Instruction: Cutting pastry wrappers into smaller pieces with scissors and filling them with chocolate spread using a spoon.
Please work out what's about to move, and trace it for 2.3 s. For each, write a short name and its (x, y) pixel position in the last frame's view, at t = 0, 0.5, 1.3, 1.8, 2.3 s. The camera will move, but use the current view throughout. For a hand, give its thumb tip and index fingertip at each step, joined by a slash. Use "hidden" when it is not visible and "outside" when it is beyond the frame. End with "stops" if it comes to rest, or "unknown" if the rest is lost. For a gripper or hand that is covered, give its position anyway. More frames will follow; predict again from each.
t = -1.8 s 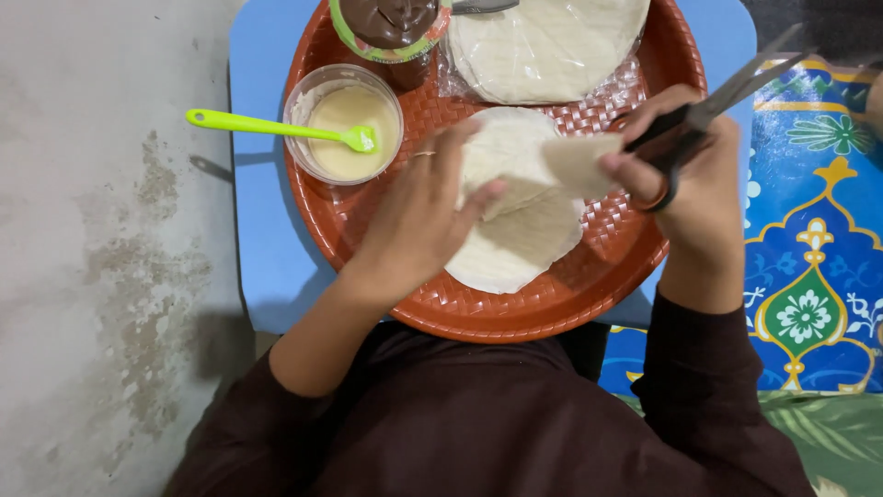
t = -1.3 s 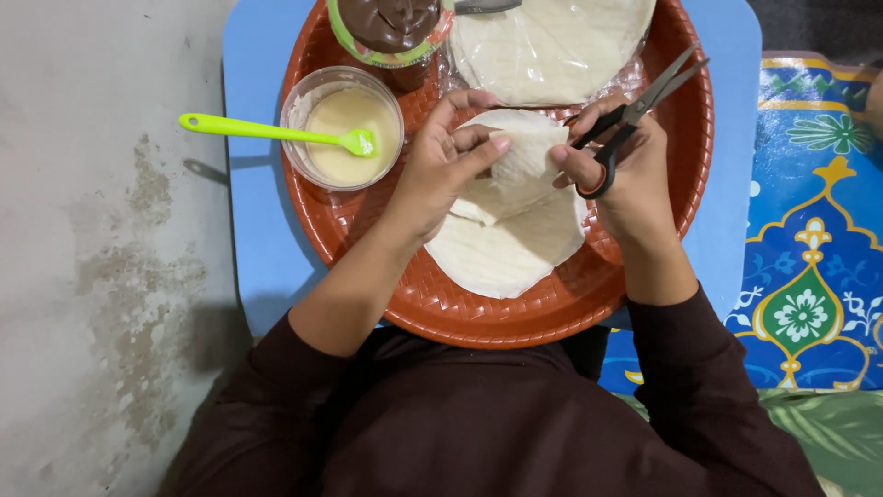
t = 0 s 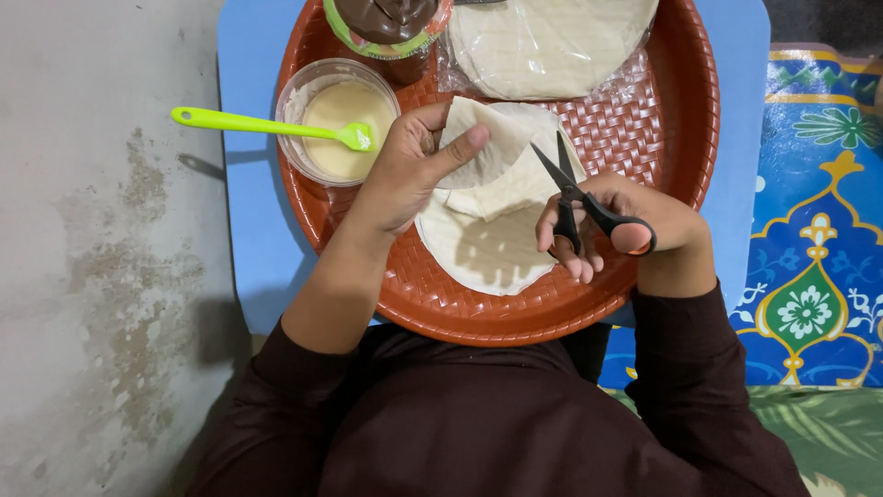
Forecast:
black and orange scissors: (571, 192) (567, 194) (561, 207) stops
small cut pastry wrapper piece: (486, 141) (492, 157) (501, 179) (508, 194) (508, 200)
left hand: (485, 126)/(483, 124) (498, 153)/(500, 146) (508, 187)/(506, 188) (508, 196)/(518, 193) (510, 205)/(518, 201)
right hand: (647, 237)/(552, 236) (643, 237)/(547, 240) (623, 249)/(555, 259) (606, 256)/(558, 261) (598, 253)/(562, 262)

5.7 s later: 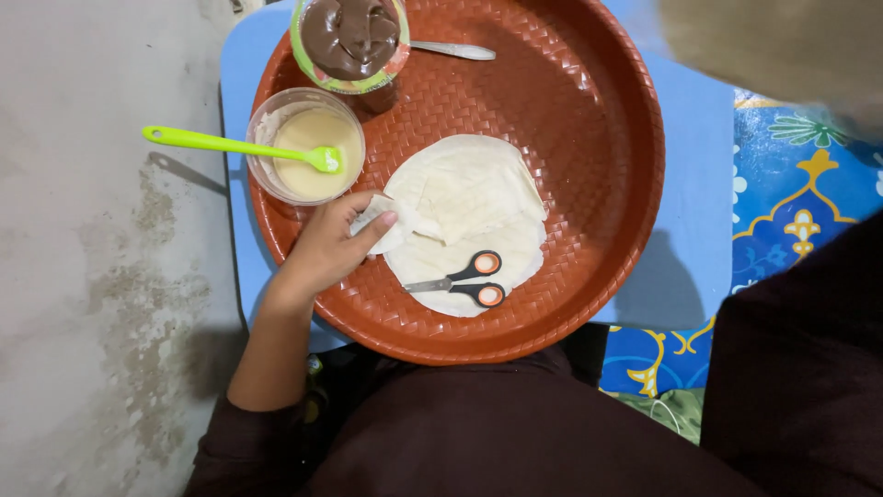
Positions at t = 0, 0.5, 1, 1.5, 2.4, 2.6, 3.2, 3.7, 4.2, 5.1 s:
plastic bag of pastry wrappers: hidden (713, 108) (715, 99) (708, 96) (739, 104) stops
stack of round pastry wrappers: (466, 224) (466, 224) (466, 224) (466, 224) (466, 224) (466, 224) (466, 224) (466, 224) (466, 224) (481, 199)
small cut pastry wrapper piece: (389, 224) (374, 223) (369, 222) (368, 235) (261, 240) (266, 247) (266, 254) (313, 272) (400, 238) (464, 223)
left hand: (390, 219)/(390, 210) (378, 218)/(377, 209) (371, 220)/(373, 211) (367, 232)/(371, 221) (250, 231)/(259, 228) (252, 238)/(259, 232) (247, 252)/(251, 228) (294, 274)/(290, 245) (395, 244)/(409, 236) (462, 218)/(468, 214)

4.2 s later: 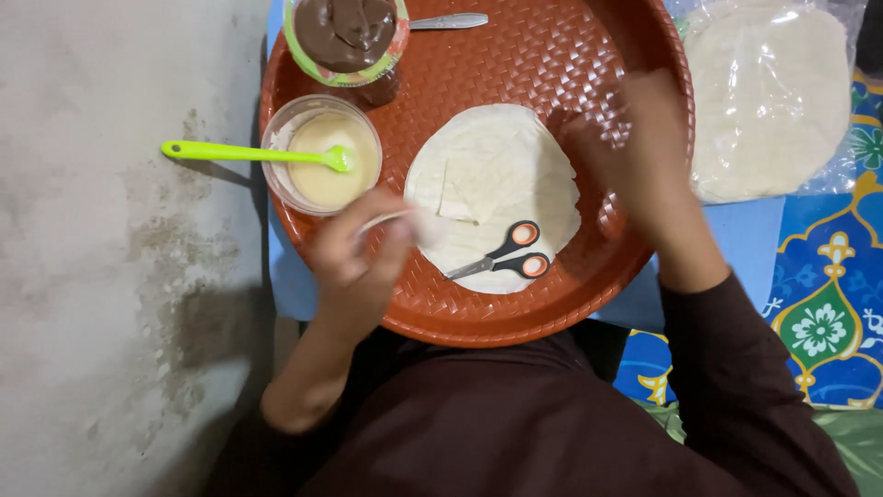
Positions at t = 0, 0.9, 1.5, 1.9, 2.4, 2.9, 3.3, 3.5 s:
black and orange scissors: (491, 262) (491, 262) (491, 262) (491, 262) (557, 97) (565, 98) (564, 99) (573, 106)
stack of round pastry wrappers: (493, 197) (495, 190) (515, 128) (520, 96) (527, 52) stops
small cut pastry wrapper piece: (411, 225) (477, 213) (476, 219) (470, 219) (493, 227) stops
left hand: (406, 231)/(421, 223) (475, 208)/(481, 204) (472, 219)/(482, 211) (460, 209)/(476, 196) (472, 210)/(482, 173) (479, 230)/(484, 197) (479, 218)/(479, 212) (483, 209)/(481, 205)
right hand: (589, 128)/(604, 95) (513, 194)/(522, 159) (547, 105)/(557, 76) unknown

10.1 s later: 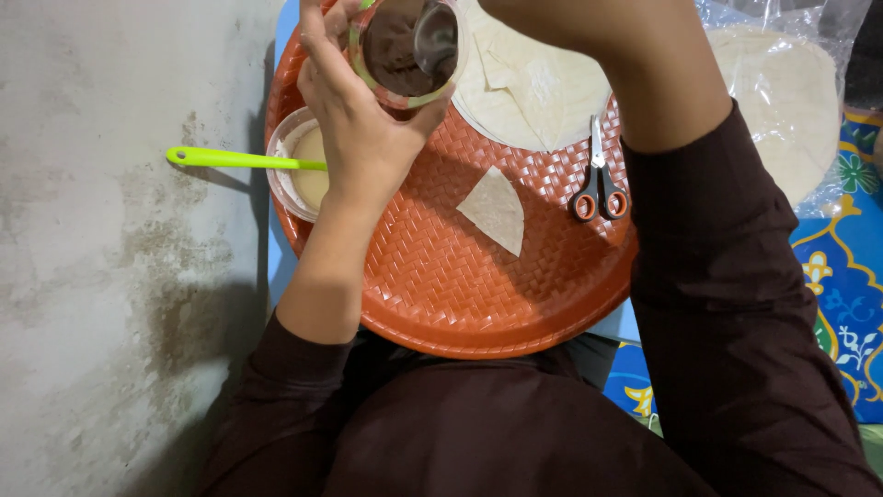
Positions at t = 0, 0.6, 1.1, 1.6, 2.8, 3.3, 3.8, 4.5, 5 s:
small cut pastry wrapper piece: (495, 210) (495, 210) (495, 210) (504, 213) (503, 191) (502, 187) (502, 185) (505, 172) (506, 184)
metal spoon: (439, 28) (510, 40) (591, 55) (611, 151) (560, 222) (557, 241) (560, 247) (573, 244) (638, 37)
left hand: (458, 83)/(325, 2) (448, 94)/(317, 12) (485, 203)/(458, 174) (484, 201)/(477, 182) (481, 172)/(474, 135) (486, 167)/(489, 142) (482, 170)/(494, 150) (473, 165)/(481, 135) (477, 182)/(475, 124)

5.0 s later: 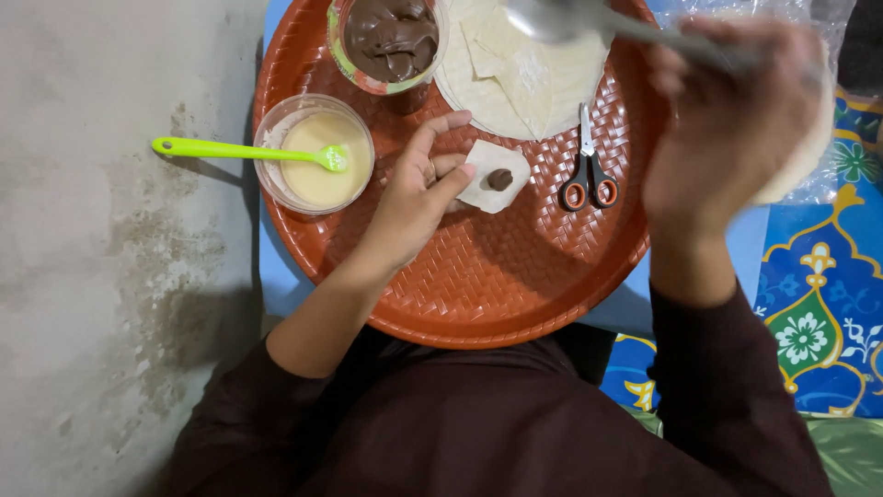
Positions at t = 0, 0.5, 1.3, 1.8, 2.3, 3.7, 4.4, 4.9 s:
small cut pastry wrapper piece: (494, 177) (490, 179) (489, 181) (489, 182) (489, 181) (487, 196) stops
metal spoon: (628, 28) (563, 18) (462, 2) (454, 10) (458, 18) (540, 31) stops
left hand: (467, 175)/(465, 116) (464, 176)/(466, 124) (463, 179)/(468, 128) (464, 180)/(470, 129) (463, 180)/(470, 128) (463, 192)/(469, 164) (470, 192)/(474, 182) (462, 193)/(465, 182)

